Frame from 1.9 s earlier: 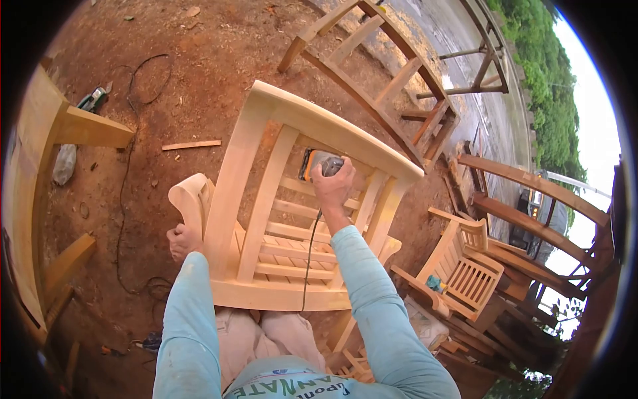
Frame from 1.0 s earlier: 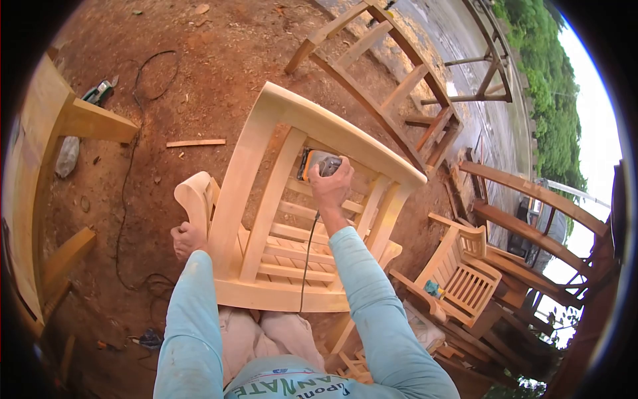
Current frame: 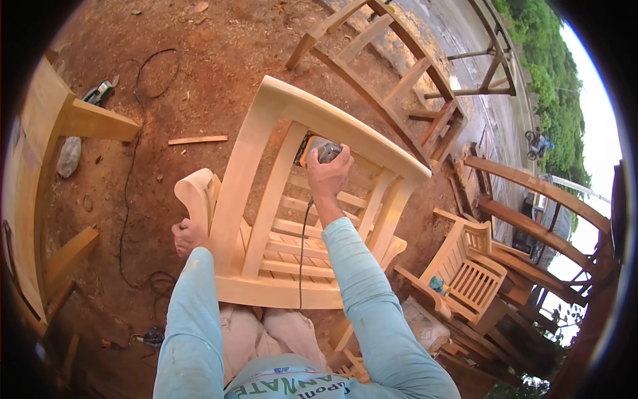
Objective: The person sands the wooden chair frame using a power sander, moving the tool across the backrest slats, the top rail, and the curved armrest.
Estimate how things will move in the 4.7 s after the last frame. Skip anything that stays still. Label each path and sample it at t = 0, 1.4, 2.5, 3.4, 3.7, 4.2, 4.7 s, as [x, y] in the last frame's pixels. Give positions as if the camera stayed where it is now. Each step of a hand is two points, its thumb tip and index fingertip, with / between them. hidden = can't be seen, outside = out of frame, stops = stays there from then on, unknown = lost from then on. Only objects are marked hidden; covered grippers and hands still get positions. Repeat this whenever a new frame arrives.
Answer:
orange and grey power sander: [319, 153] [334, 154] [326, 156] [327, 159] [336, 168] [352, 174] [388, 159]
right hand: [316, 151]/[345, 146] [334, 151]/[364, 148] [323, 155]/[353, 148] [325, 158]/[353, 153] [336, 167]/[363, 160] [352, 174]/[376, 169] [385, 165]/[407, 171]

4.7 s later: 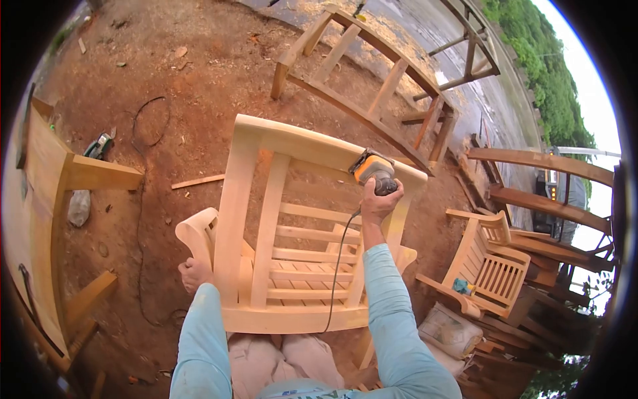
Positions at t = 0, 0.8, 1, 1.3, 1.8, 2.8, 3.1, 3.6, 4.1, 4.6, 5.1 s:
orange and grey power sander: [374, 172] [278, 147] [268, 146] [330, 159] [404, 180] [277, 133] [273, 125] [387, 164] [430, 180] [371, 158] [278, 130]
right hand: [371, 178]/[396, 180] [262, 157]/[296, 144] [250, 159]/[284, 143] [319, 168]/[350, 159] [402, 184]/[424, 187] [264, 145]/[287, 126] [261, 136]/[281, 114] [386, 171]/[407, 162] [436, 176]/[450, 178] [375, 154]/[393, 145] [276, 124]/[296, 107]

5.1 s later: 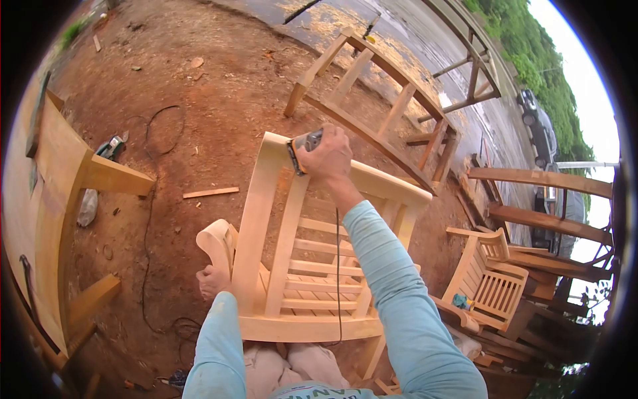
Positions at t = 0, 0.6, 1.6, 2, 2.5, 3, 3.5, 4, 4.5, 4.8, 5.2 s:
orange and grey power sander: [306, 151] [300, 145] [429, 191] [412, 189] [376, 175] [324, 155] [266, 138] [322, 145] [397, 170] [420, 184] [432, 189]
right hand: [306, 145]/[323, 130] [301, 137]/[321, 125] [435, 186]/[447, 185] [417, 188]/[430, 182] [380, 175]/[395, 161] [326, 153]/[341, 136] [264, 132]/[282, 113] [319, 134]/[339, 121] [400, 159]/[418, 153] [425, 174]/[443, 167] [438, 178]/[454, 176]

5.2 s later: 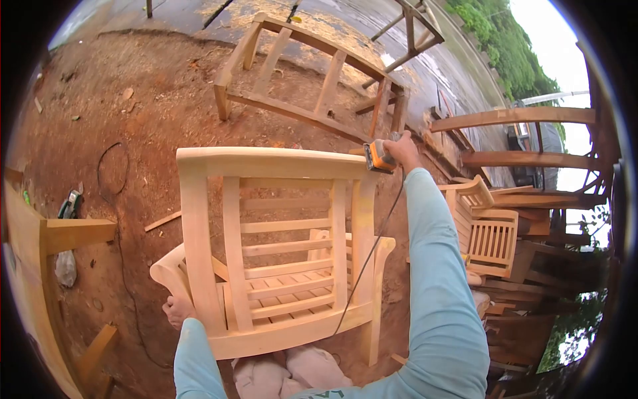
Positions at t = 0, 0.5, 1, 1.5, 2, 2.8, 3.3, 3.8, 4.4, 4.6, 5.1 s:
orange and grey power sander: [382, 155] [341, 142] [240, 133] [179, 134] [244, 132] [371, 148] [363, 148] [282, 136] [183, 138] [176, 140] [244, 137]
right hand: [385, 141]/[404, 134] [336, 125]/[341, 129] [231, 112]/[237, 116] [167, 118]/[177, 114] [236, 117]/[244, 110] [371, 137]/[378, 123] [364, 134]/[370, 124] [278, 120]/[283, 105] [174, 123]/[183, 105] [166, 127]/[176, 106] [239, 123]/[246, 102]

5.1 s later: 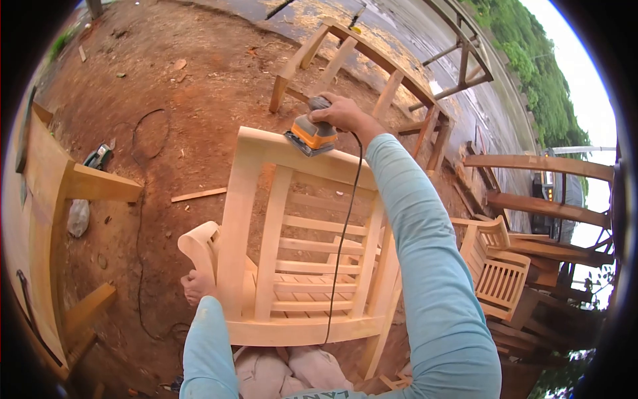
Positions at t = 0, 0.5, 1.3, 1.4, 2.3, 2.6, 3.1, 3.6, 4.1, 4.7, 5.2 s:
orange and grey power sander: [312, 132] [384, 156] [416, 171] [405, 167] [267, 122] [251, 122] [334, 141] [404, 168] [424, 178] [339, 147] [261, 136]
right hand: [313, 118]/[318, 99] [388, 145]/[390, 130] [419, 161]/[424, 148] [409, 157]/[413, 144] [267, 119]/[267, 100] [253, 111]/[252, 96] [336, 131]/[343, 108] [409, 159]/[419, 143] [427, 170]/[437, 155] [336, 136]/[349, 113] [254, 121]/[273, 91]

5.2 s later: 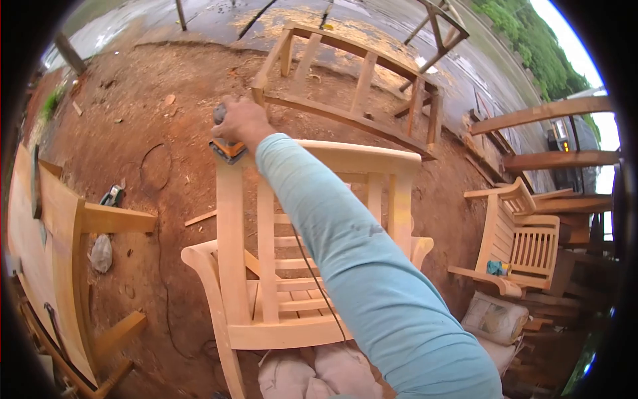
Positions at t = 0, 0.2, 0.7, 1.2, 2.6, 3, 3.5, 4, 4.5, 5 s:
orange and grey power sander: [227, 143] [243, 139] [358, 139] [422, 150] [249, 135] [360, 135] [395, 140] [268, 126] [225, 128] [323, 129]
right hand: [216, 131]/[230, 101] [233, 128]/[246, 101] [352, 129]/[365, 107] [419, 139]/[434, 126] [245, 117]/[254, 103] [360, 126]/[362, 103] [398, 130]/[401, 110] [265, 119]/[266, 95] [220, 121]/[222, 97] [327, 122]/[321, 99]

